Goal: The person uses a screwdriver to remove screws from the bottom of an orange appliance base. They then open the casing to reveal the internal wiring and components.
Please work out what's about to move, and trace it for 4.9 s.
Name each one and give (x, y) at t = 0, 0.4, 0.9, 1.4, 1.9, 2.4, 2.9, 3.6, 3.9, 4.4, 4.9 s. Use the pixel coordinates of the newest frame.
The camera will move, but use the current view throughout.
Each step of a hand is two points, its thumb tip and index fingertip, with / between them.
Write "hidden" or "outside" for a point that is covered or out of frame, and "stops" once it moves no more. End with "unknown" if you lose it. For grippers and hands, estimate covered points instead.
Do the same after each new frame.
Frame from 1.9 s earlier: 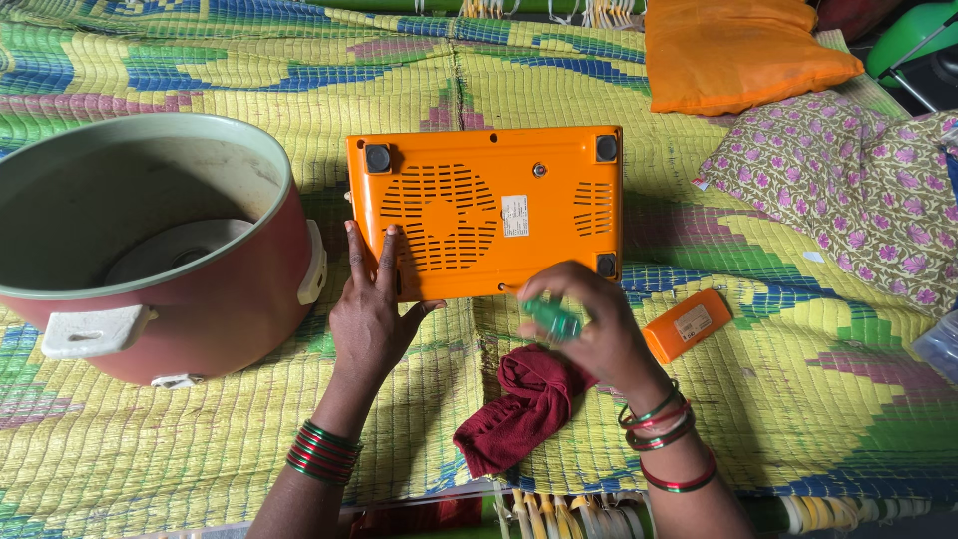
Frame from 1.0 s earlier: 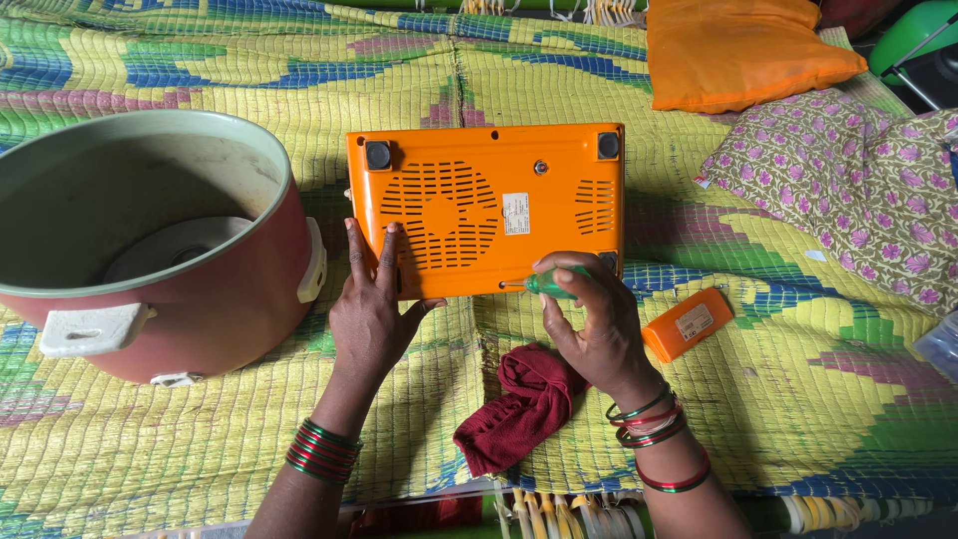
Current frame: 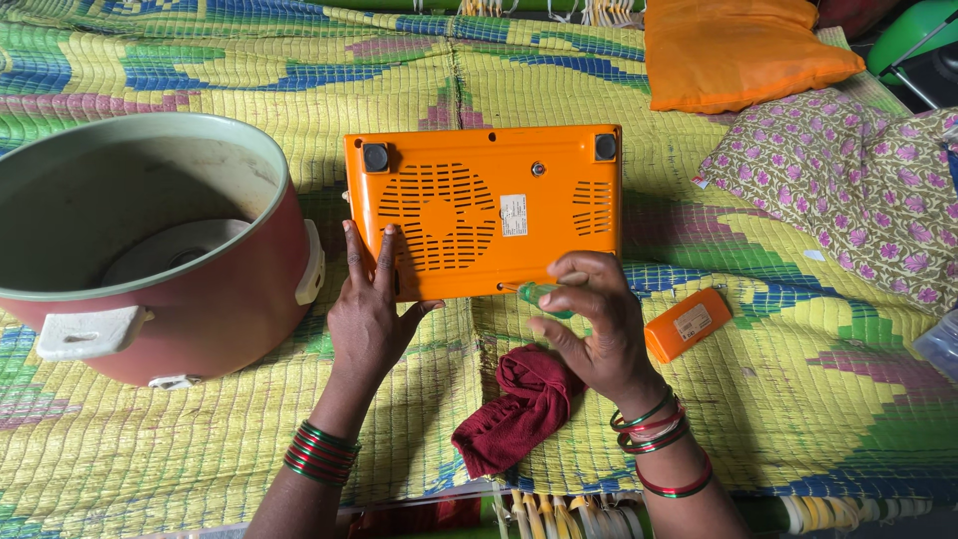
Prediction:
green-handled screwdriver: (539, 296) (543, 285) (543, 283) (542, 290) (542, 282) (537, 283) (540, 285) (619, 288) (657, 268) (646, 270) (630, 268)
left hand: (440, 306)/(384, 225) (440, 305)/(386, 225) (442, 305)/(387, 225) (441, 304)/(385, 224) (440, 304)/(385, 224) (440, 307)/(386, 226) (440, 304)/(385, 224) (441, 303)/(387, 224) (443, 302)/(387, 224) (444, 305)/(385, 224) (440, 303)/(352, 232)
right hand: (530, 323)/(550, 296) (549, 313)/(551, 304) (551, 306)/(550, 291) (538, 313)/(550, 299) (561, 303)/(554, 289) (552, 304)/(547, 288) (541, 306)/(556, 284) (633, 284)/(659, 252) (661, 243)/(674, 212) (616, 270)/(647, 246) (597, 274)/(631, 237)

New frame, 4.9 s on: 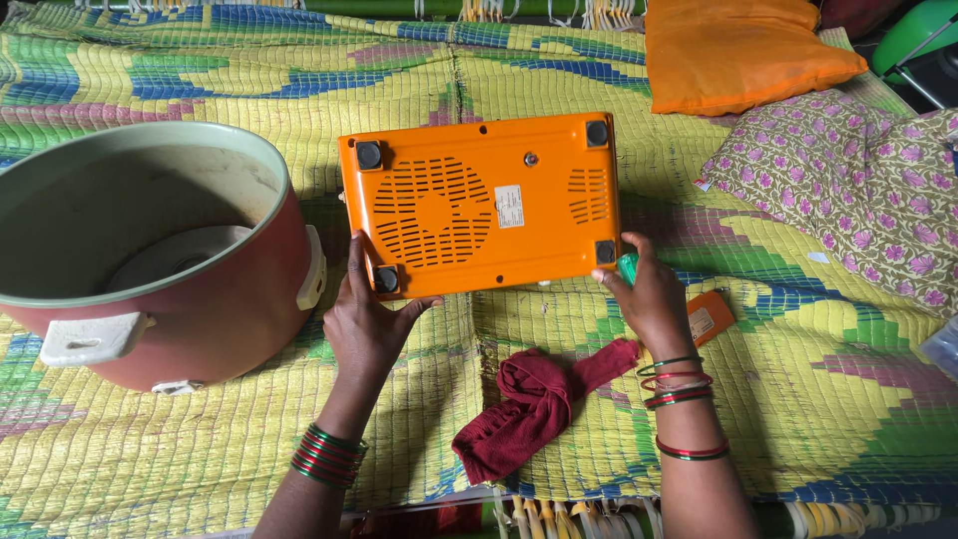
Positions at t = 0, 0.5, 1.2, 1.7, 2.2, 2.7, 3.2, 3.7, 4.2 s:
orange appliance base: (482, 205) (505, 205) (496, 194) (500, 191) (518, 209) (497, 196) stops
green-handled screwdriver: (629, 268) (643, 259) (645, 263) (642, 257) (601, 285) (459, 284) (441, 301) (434, 316) (425, 319)
left hand: (440, 304)/(352, 234) (452, 304)/(391, 239) (440, 291)/(372, 229) (452, 295)/(384, 236) (465, 309)/(408, 244) (441, 302)/(381, 246) (445, 300)/(378, 252) (443, 304)/(381, 251) (443, 312)/(382, 252)
right hand: (595, 274)/(629, 237) (616, 256)/(646, 233) (610, 255)/(643, 240) (609, 254)/(640, 225) (607, 262)/(608, 230) (457, 297)/(477, 241) (446, 319)/(456, 275) (432, 335)/(440, 298) (416, 338)/(418, 302)

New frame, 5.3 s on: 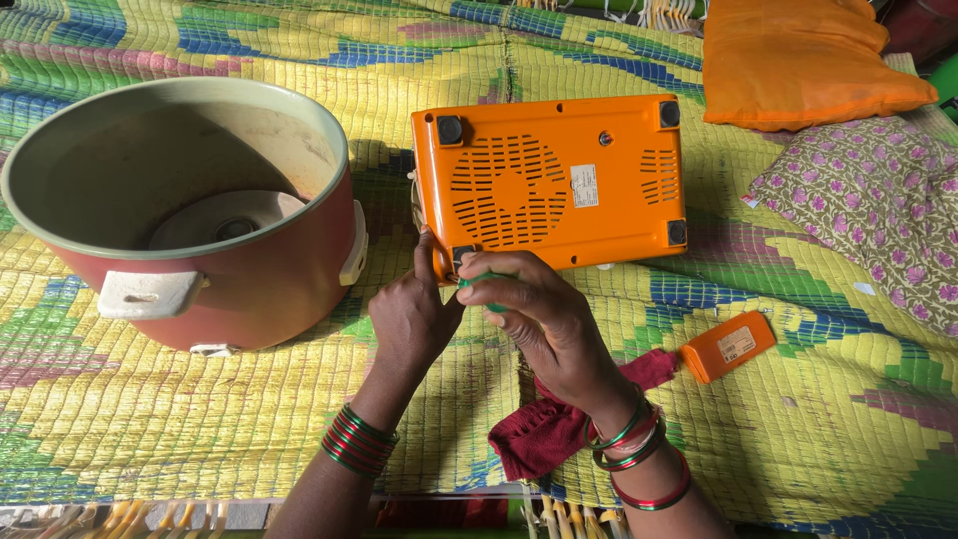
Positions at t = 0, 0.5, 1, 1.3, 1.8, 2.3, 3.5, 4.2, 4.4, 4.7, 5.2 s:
green-handled screwdriver: (481, 284) (504, 279) (492, 271) (476, 279) (470, 282) (468, 292) (473, 284) (460, 285) (468, 280) (472, 288) (467, 282)
right hand: (487, 313)/(462, 295) (486, 256)/(488, 270) (452, 283)/(488, 297) (479, 254)/(468, 280) (418, 306)/(452, 254) (447, 314)/(466, 270) (483, 306)/(460, 288) (488, 317)/(470, 295) (483, 319)/(456, 293) (479, 316)/(477, 302) (466, 335)/(460, 297)

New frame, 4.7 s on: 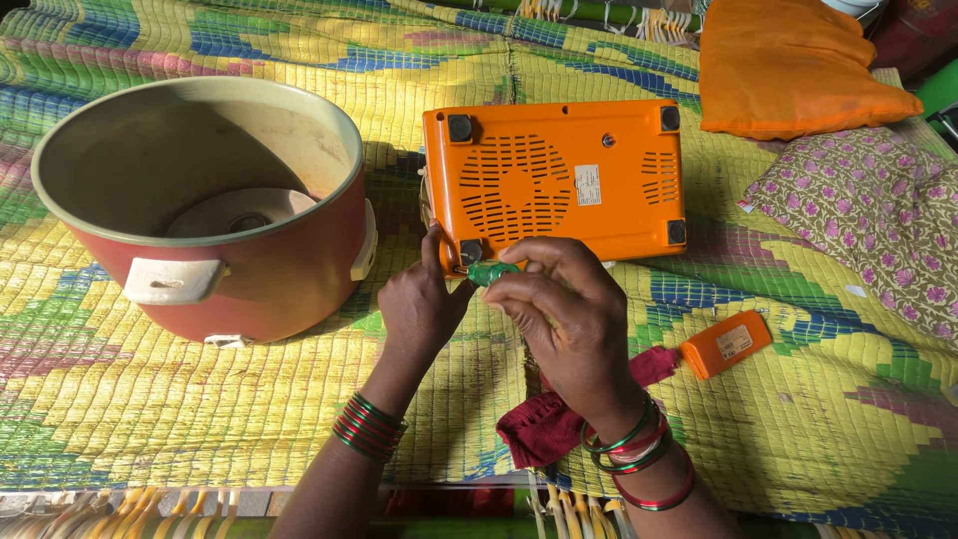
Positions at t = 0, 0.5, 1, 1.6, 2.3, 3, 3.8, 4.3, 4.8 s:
right hand: (493, 300)/(492, 285) (481, 318)/(476, 279) (519, 300)/(474, 270) (517, 295)/(482, 270) (507, 303)/(473, 276) (517, 287)/(483, 262) (502, 299)/(483, 282) (515, 298)/(476, 278) (503, 288)/(502, 272)

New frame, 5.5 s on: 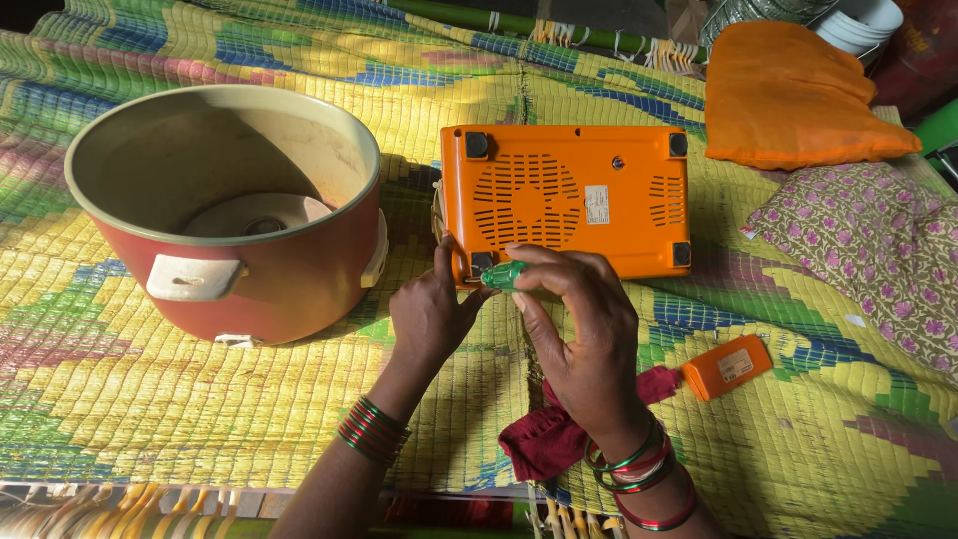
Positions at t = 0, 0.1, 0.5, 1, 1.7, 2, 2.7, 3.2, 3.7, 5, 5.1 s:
right hand: (516, 296)/(528, 280) (520, 297)/(509, 271) (511, 301)/(513, 290) (503, 305)/(515, 287) (518, 308)/(511, 297) (518, 305)/(505, 283) (510, 305)/(520, 291) (520, 305)/(503, 289) (511, 306)/(496, 284) (525, 294)/(497, 266) (513, 308)/(503, 280)

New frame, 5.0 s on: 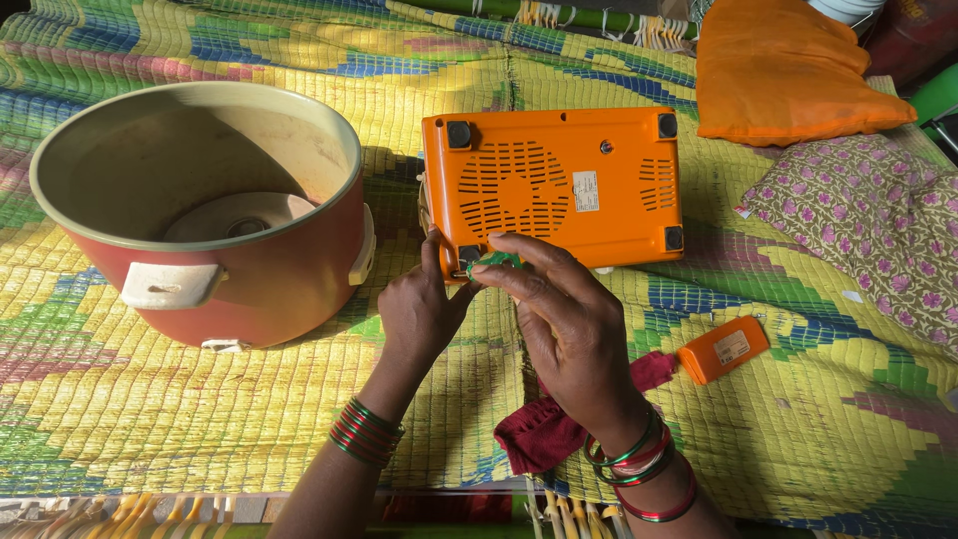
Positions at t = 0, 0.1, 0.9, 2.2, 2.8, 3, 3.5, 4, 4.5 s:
green-handled screwdriver: (488, 264) (487, 262) (490, 276) (483, 274) (483, 271) (483, 271) (482, 272) (477, 285) (478, 280)
right hand: (511, 292)/(481, 265) (500, 307)/(488, 278) (500, 303)/(498, 291) (501, 302)/(486, 286) (506, 299)/(491, 281) (492, 309)/(481, 286) (503, 303)/(486, 288) (488, 321)/(483, 307) (498, 314)/(489, 295)

